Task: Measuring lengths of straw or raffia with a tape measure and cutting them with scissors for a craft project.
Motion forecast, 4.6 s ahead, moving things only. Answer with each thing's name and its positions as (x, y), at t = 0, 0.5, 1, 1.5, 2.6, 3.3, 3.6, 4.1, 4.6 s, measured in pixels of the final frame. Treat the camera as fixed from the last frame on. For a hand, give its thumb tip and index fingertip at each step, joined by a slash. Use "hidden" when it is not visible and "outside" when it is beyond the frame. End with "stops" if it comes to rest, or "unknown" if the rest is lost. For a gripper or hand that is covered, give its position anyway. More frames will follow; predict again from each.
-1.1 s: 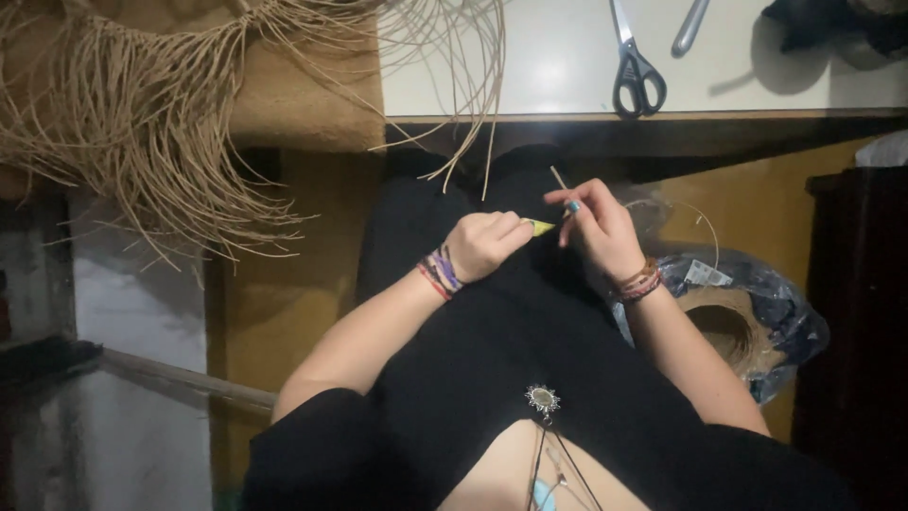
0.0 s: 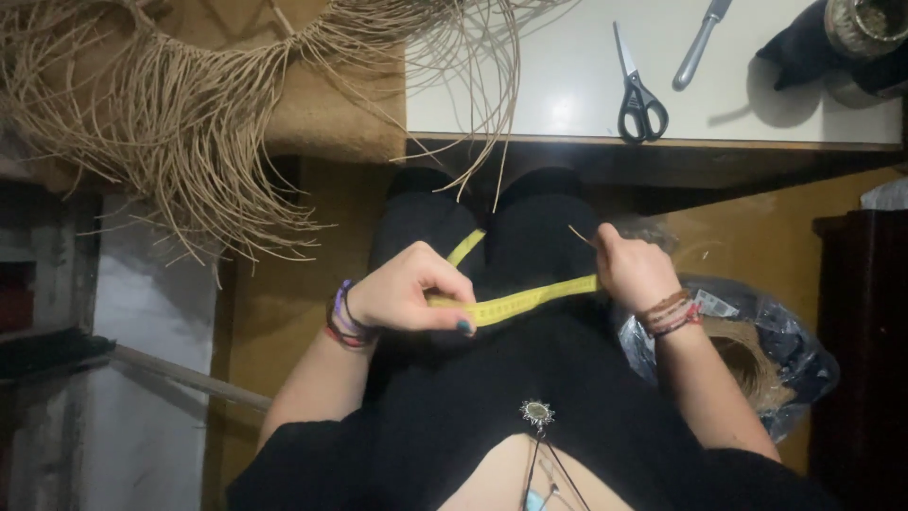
yellow tape measure: (522, 299) (524, 291) (515, 283) (519, 269) (511, 251) (431, 264) (448, 275) (480, 284) (478, 284)
single raffia strand: (582, 237) (556, 250) (538, 246) (541, 239) (518, 250) (434, 257) (451, 280) (478, 270) (480, 278)
left hand: (476, 322)/(478, 323) (480, 284)/(488, 286) (486, 291)/(487, 286) (477, 247)/(485, 241) (500, 238)/(509, 226) (290, 226)/(289, 228) (400, 241)/(397, 214) (426, 275)/(430, 282) (420, 274)/(422, 255)
right hand: (594, 252)/(603, 253) (575, 258)/(578, 257) (564, 257)/(556, 258) (551, 251)/(545, 265) (524, 253)/(516, 258) (569, 275)/(559, 279) (503, 273)/(496, 280) (535, 273)/(529, 269) (540, 277)/(533, 263)

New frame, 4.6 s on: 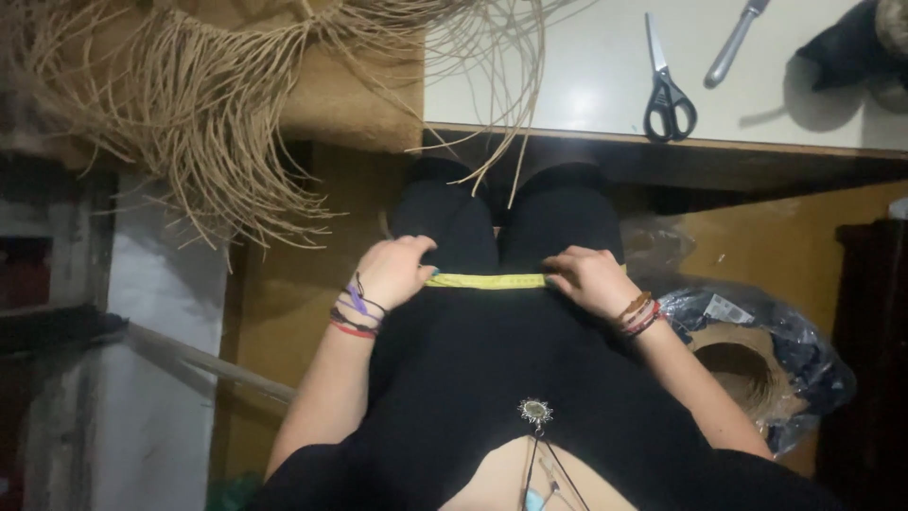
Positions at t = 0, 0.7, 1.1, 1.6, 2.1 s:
yellow tape measure: (487, 281) (531, 283) stops
single raffia strand: (490, 275) (569, 300) stops
left hand: (429, 268)/(432, 248) (475, 332)/(557, 349) (381, 195)/(482, 132) (380, 174)/(461, 104) (510, 321)/(549, 163)
right hand: (550, 277)/(544, 263) (654, 359)/(567, 329) (818, 301)/(700, 211) (792, 256)/(708, 165) (582, 340)/(638, 219)

